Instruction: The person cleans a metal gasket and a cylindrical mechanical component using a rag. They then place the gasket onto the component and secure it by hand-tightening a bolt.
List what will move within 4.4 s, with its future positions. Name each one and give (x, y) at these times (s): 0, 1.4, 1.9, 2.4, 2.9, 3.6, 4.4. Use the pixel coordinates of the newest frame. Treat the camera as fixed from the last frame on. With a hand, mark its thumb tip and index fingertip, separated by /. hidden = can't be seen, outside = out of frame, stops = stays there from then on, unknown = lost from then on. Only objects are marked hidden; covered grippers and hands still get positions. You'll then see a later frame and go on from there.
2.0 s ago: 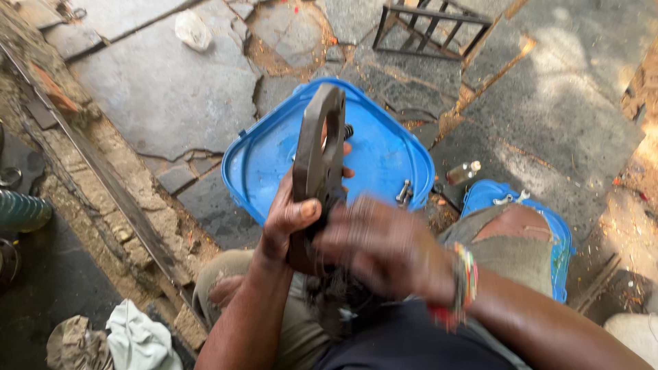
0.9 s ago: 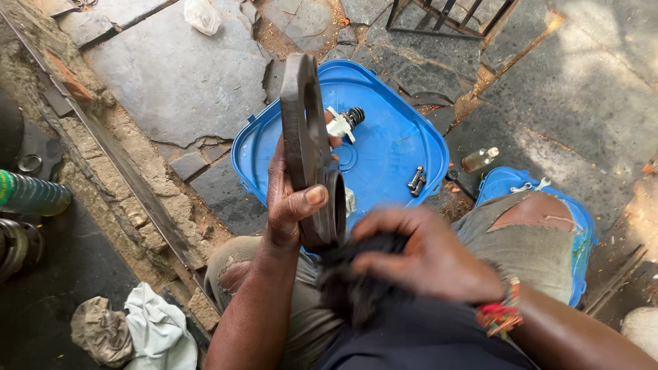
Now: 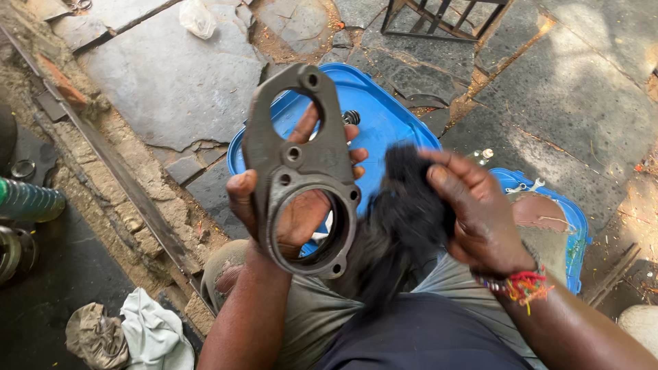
dark metal gasket plate with two large holes: (301, 170) (347, 205) (339, 204) (348, 198) (367, 182) (367, 203) (363, 191)
black fuzzy rag: (403, 221) (388, 184) (393, 214) (390, 233) (399, 244) (408, 161) (444, 224)
left hand: (248, 175)/(324, 103) (330, 178)/(346, 124) (282, 155)/(318, 135) (305, 144)/(304, 138) (281, 144)/(316, 141) (300, 152)/(343, 137) (290, 151)/(331, 138)
right hand: (435, 176)/(417, 161) (386, 146)/(370, 146) (404, 192)/(381, 206) (394, 268)/(382, 210) (433, 217)/(411, 210) (384, 169)/(389, 141) (444, 208)/(449, 197)

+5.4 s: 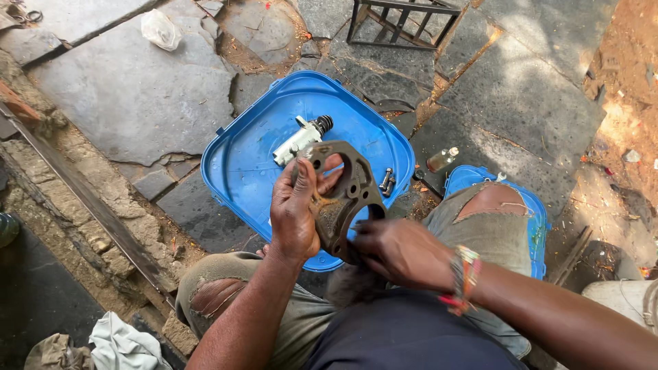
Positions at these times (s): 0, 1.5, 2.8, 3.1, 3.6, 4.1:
dark metal gasket plate with two large holes: (344, 200) (305, 188) (309, 199) (292, 197) stops
black fuzzy rag: (357, 280) (408, 277) (405, 231) (393, 188) (348, 193) (389, 182)
left hand: (299, 165)/(323, 153) (234, 179)/(252, 169) (262, 168)/(278, 172) (373, 190)/(318, 154) (317, 169)/(315, 157) (370, 182)/(353, 162)
right hand: (368, 264)/(359, 248) (411, 290)/(403, 268) (406, 202)/(386, 191) (424, 137)/(401, 136) (411, 163)/(349, 184) (329, 194)/(322, 162)

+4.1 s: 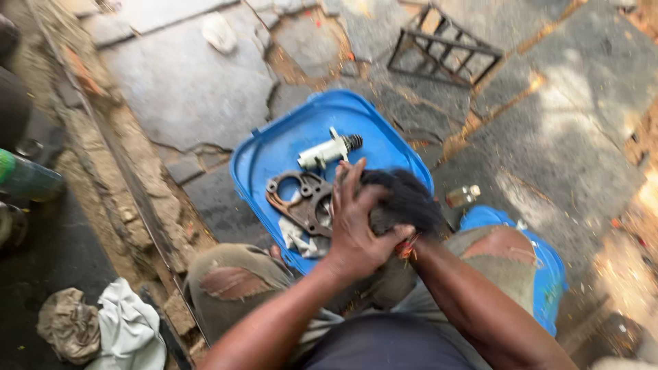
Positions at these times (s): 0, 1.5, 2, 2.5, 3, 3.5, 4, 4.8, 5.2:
black fuzzy rag: (401, 211) (3, 369) outside stops
white cloth rag: (129, 324) (129, 324) (122, 348) (146, 291) (289, 237) (343, 174) (337, 157) (345, 169) (365, 162)
left hand: (382, 207)/(369, 185) (32, 337)/(8, 356) (113, 348)/(111, 351) (75, 293)/(92, 278) (260, 241)/(247, 236) (317, 174)/(327, 152) (322, 167)/(345, 157) (347, 173)/(352, 186) (347, 176)/(341, 151)

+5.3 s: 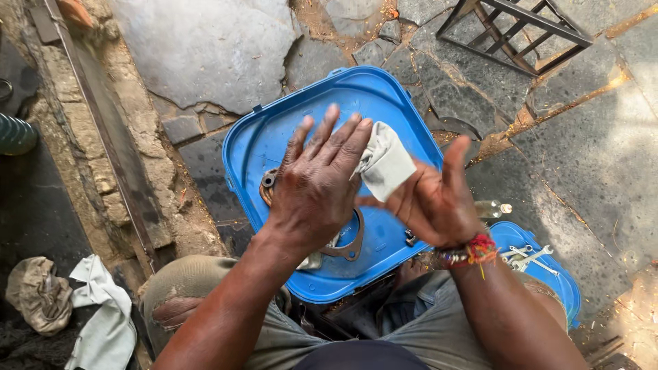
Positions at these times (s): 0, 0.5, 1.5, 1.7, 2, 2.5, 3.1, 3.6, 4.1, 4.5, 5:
white cloth rag: (382, 161) (406, 202) (408, 138) (359, 169) (354, 188) (336, 232) (379, 215) (356, 199) (388, 182) (332, 166) (363, 183)
left hand: (366, 174)/(365, 130) (409, 221)/(423, 186) (385, 214)/(399, 177) (361, 215)/(366, 168) (369, 217)/(378, 170) (380, 234)/(382, 193) (415, 269)/(420, 247) (313, 144)/(326, 102) (422, 213)/(389, 156) (327, 136)/(333, 134) (356, 172)/(362, 161)
right hand: (468, 144)/(367, 140) (413, 145)/(341, 142) (425, 117)/(400, 111) (365, 187)/(363, 175) (352, 194)/(354, 174) (344, 237)/(347, 221) (375, 203)/(365, 194) (365, 175)/(343, 162) (439, 161)/(395, 146) (394, 186)/(350, 160) (369, 180)/(363, 150)

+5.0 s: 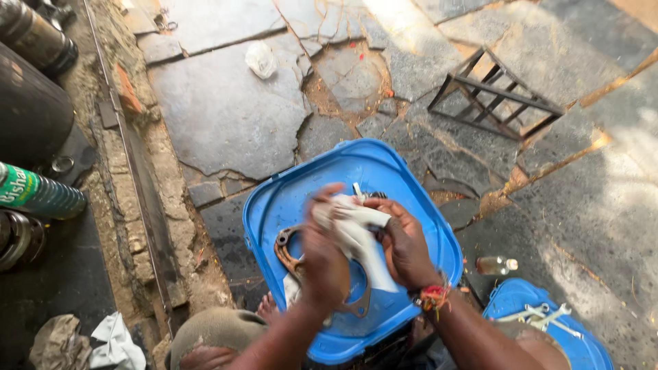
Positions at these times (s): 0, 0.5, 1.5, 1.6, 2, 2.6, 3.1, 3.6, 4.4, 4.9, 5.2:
white cloth rag: (358, 231) (338, 233) (384, 267) (382, 260) (393, 247) (349, 215) (395, 211) (368, 228) (338, 242) (385, 215) (369, 226)
silver cylinder with black rubber boot: (362, 197) (362, 197) (362, 197) (362, 197) (362, 197) (362, 197) (362, 197) (362, 197) (362, 197) (362, 197) (346, 202)
left hand: (351, 223)/(357, 214) (329, 198)/(353, 203) (371, 271)/(369, 262) (363, 264)/(364, 253) (395, 260)/(395, 257) (355, 223)/(344, 204) (392, 274)/(392, 232) (380, 281)/(377, 264) (371, 233)/(359, 196) (352, 207)/(337, 189) (345, 219)/(335, 202)
right hand: (364, 231)/(359, 206) (368, 271)/(352, 217) (408, 231)/(362, 197) (401, 232)/(361, 197) (460, 201)/(373, 195) (392, 237)/(342, 225) (382, 215)/(379, 203) (369, 243)/(359, 224) (356, 235)/(362, 215) (385, 212)/(386, 207) (360, 238)/(370, 216)

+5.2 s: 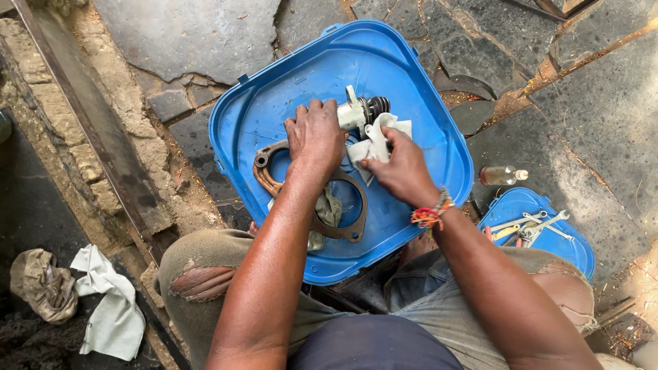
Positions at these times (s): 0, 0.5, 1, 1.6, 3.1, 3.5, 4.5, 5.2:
white cloth rag: (376, 142) (391, 116) (405, 95) (362, 118) (384, 117) (400, 121) (362, 142) (367, 127)
silver cylinder with black rubber boot: (347, 114) (366, 98) (371, 111) (303, 62) (371, 77) (408, 94) (311, 99) (325, 98)
left hand: (346, 135)/(333, 113) (373, 118)/(356, 121) (361, 106)/(389, 119) (332, 95)/(342, 93) (352, 108)/(370, 96) (359, 111)/(377, 101) (253, 87)/(305, 92) (265, 86)/(307, 96)
right hand: (364, 157)/(378, 130) (396, 116)/(393, 108) (399, 101)/(404, 94) (359, 151)/(352, 131) (381, 140)/(379, 136) (388, 124)/(397, 118) (365, 148)/(351, 151) (354, 152)/(358, 143)

